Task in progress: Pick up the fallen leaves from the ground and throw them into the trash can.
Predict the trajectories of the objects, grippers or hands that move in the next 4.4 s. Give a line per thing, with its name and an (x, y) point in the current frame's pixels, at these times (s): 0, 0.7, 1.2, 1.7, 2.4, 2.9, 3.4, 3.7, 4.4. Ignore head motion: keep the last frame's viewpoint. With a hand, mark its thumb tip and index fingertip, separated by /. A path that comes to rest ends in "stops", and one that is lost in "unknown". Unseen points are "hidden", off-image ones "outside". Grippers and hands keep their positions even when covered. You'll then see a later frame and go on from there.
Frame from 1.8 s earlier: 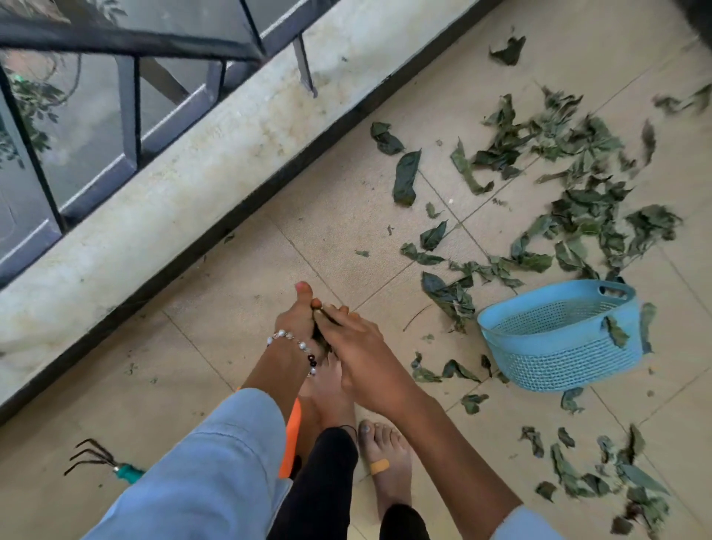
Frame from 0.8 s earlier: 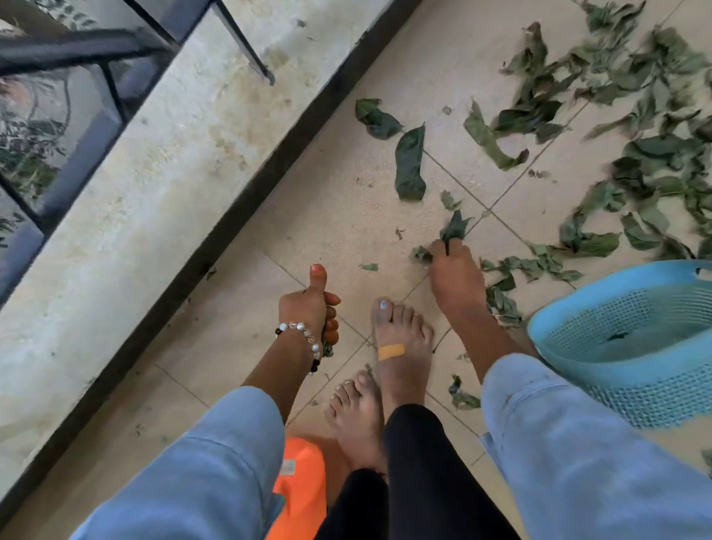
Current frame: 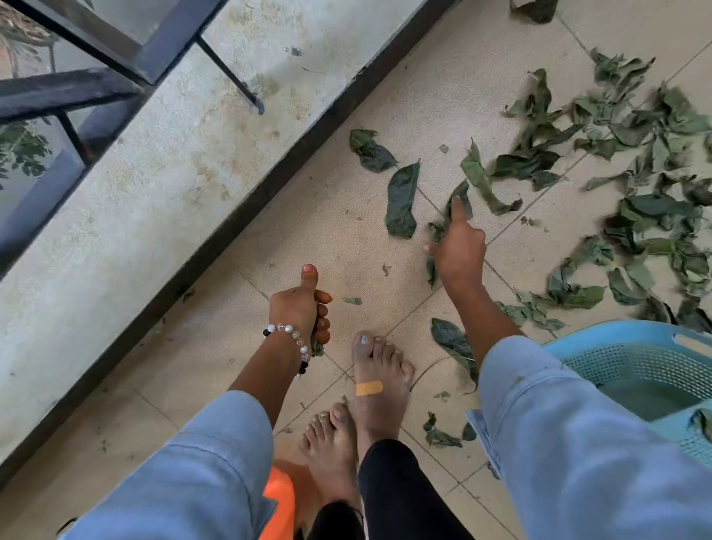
bunch of green leaves: (317, 338) (334, 312) (314, 312) (303, 315) (303, 307) (308, 313) (279, 331) (274, 325) (327, 371)
broad dark green leaf: (402, 200) (410, 219) (352, 217) hidden hidden hidden hidden hidden hidden
crumpled dark green leaf: (372, 151) (372, 151) (372, 151) (363, 146) (385, 199) hidden hidden hidden hidden
left hand: (310, 261)/(328, 300) (329, 241)/(345, 280) (299, 246)/(322, 281) (284, 252)/(308, 282) (280, 249)/(308, 278) (301, 261)/(342, 267) (260, 279)/(262, 301) (260, 277)/(261, 300) (315, 310)/(341, 338)
right hand: (433, 242)/(455, 200) (446, 222)/(435, 206) (342, 233)/(358, 193) (366, 155)/(368, 125) (371, 205)/(366, 189) (278, 330)/(290, 282) (393, 242)/(387, 206) (325, 235)/(313, 218) (336, 365)/(318, 361)

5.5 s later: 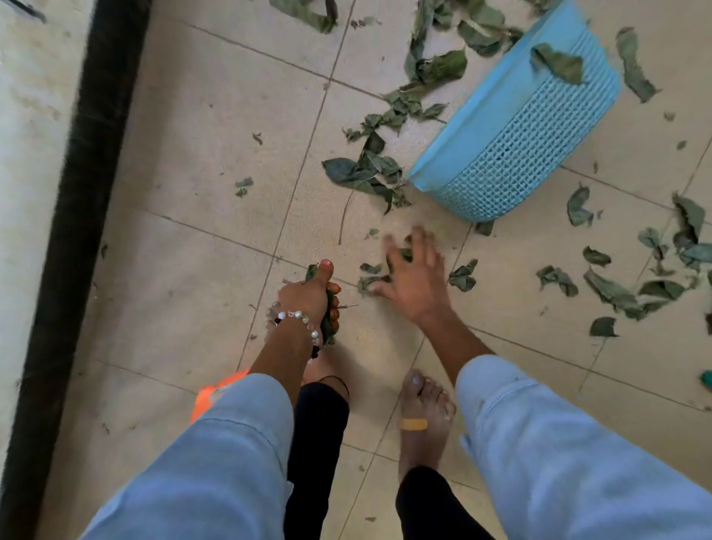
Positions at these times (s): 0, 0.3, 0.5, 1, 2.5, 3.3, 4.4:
bunch of green leaves: (327, 312) (336, 314) (349, 322) (415, 318) (414, 285) (537, 182) (614, 278)
left hand: (330, 260)/(338, 290) (336, 264)/(345, 293) (344, 273)/(350, 301) (367, 280)/(405, 310) (421, 235)/(424, 262) (558, 87)/(511, 154) (648, 233)/(635, 247)
right hand: (372, 283)/(386, 232) (376, 297)/(367, 275) (398, 278)/(387, 272) (433, 327)/(408, 301) (478, 235)/(476, 216) (567, 171)/(531, 175) (667, 276)/(655, 266)

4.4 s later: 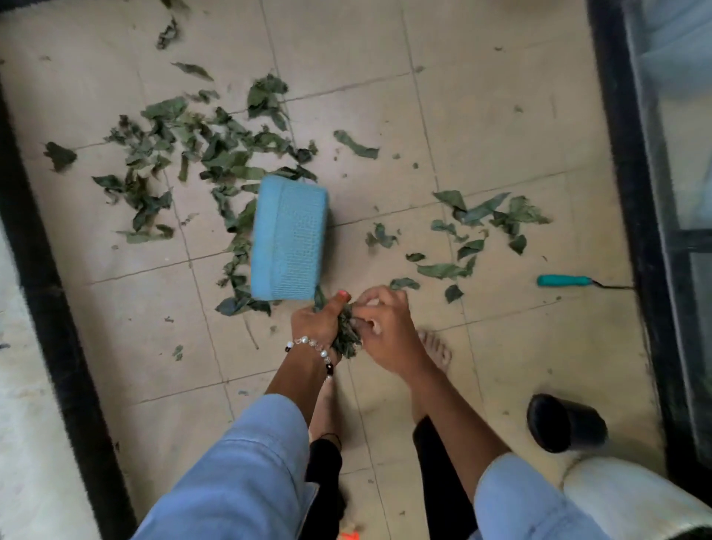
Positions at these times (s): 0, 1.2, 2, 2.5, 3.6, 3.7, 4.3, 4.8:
bunch of green leaves: (344, 330) (375, 324) hidden hidden hidden outside outside outside
left hand: (353, 293)/(350, 305) (367, 282)/(381, 299) unknown
right hand: (364, 315)/(357, 314) (408, 299)/(406, 293) unknown

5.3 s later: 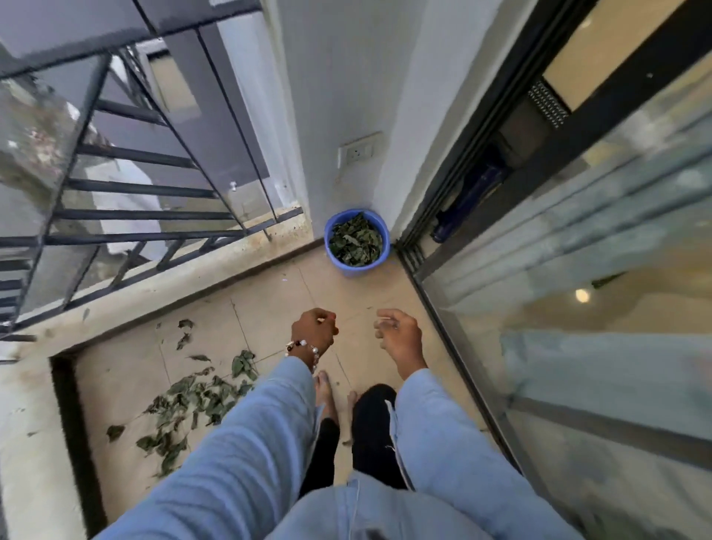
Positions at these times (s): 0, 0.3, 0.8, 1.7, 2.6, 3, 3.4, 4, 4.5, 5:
bunch of green leaves: hidden hidden hidden (415, 405) (406, 395) (400, 410) (377, 442) (361, 463) (348, 478) (340, 499)
left hand: (331, 316)/(335, 319) (382, 385)/(386, 386) (482, 503)/(483, 497) (383, 445)/(389, 446) (370, 408)/(379, 417) (370, 416)/(384, 430) (369, 433)/(377, 437) (355, 443)/(366, 451) (342, 461)/(350, 470) (329, 470)/(338, 485)
right hand: (378, 326)/(373, 316) (456, 415)/(447, 404) outside/(545, 535) (418, 436)/(423, 427) (402, 397)/(410, 384) (402, 410)/(403, 404) (388, 439)/(384, 434) (386, 432)/(385, 428) (379, 445)/(380, 430) (376, 449)/(370, 444)

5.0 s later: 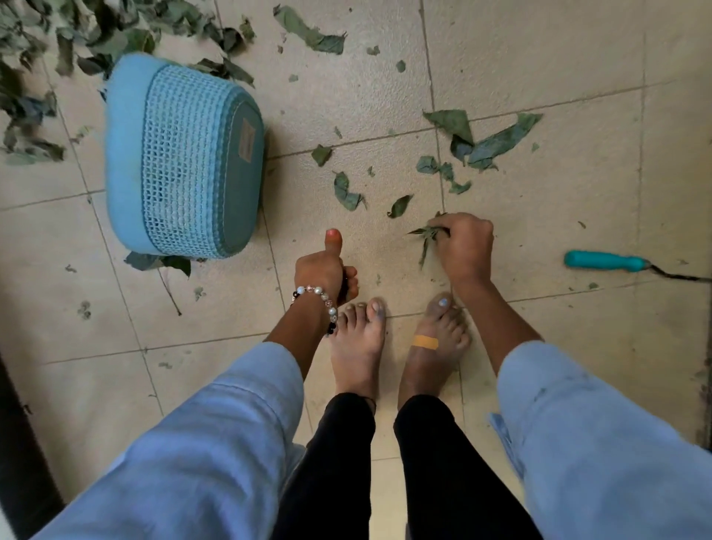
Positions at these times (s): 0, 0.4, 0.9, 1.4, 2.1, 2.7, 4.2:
bunch of green leaves: (343, 289) (336, 264) (305, 272) (297, 257) (328, 237) (359, 254) (366, 181)
left hand: (331, 228)/(346, 262) (315, 219)/(349, 242) (270, 216)/(305, 242) (271, 198)/(290, 227) (306, 155)/(346, 203) (349, 176)/(365, 211) (369, 116)/(378, 149)
right hand: (450, 227)/(437, 216) (351, 278)/(320, 254) (404, 212)/(400, 202) (340, 182)/(335, 180) (322, 212)/(315, 210) (432, 241)/(434, 234) (454, 161)/(451, 146)

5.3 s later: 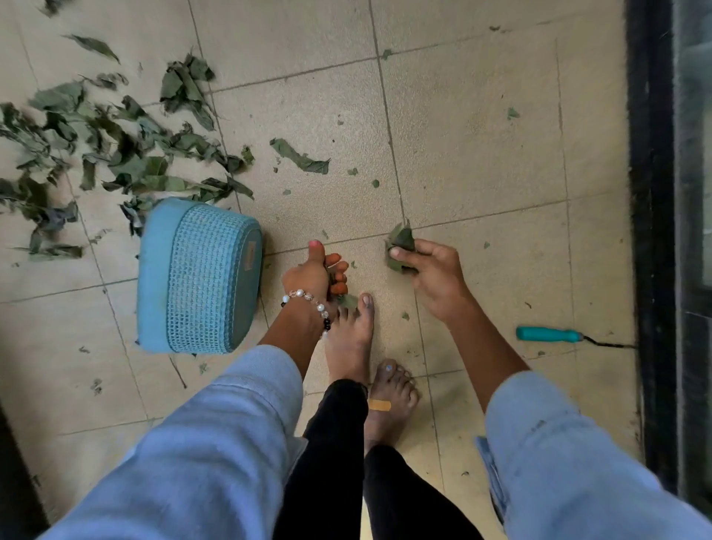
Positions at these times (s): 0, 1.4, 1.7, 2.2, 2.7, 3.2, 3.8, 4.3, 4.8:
bunch of green leaves: (339, 292) hidden outside outside outside outside hidden hidden hidden
long narrow green leaf: (299, 157) (299, 157) (299, 157) (299, 157) (299, 157) (299, 157) (291, 156) (218, 146) hidden

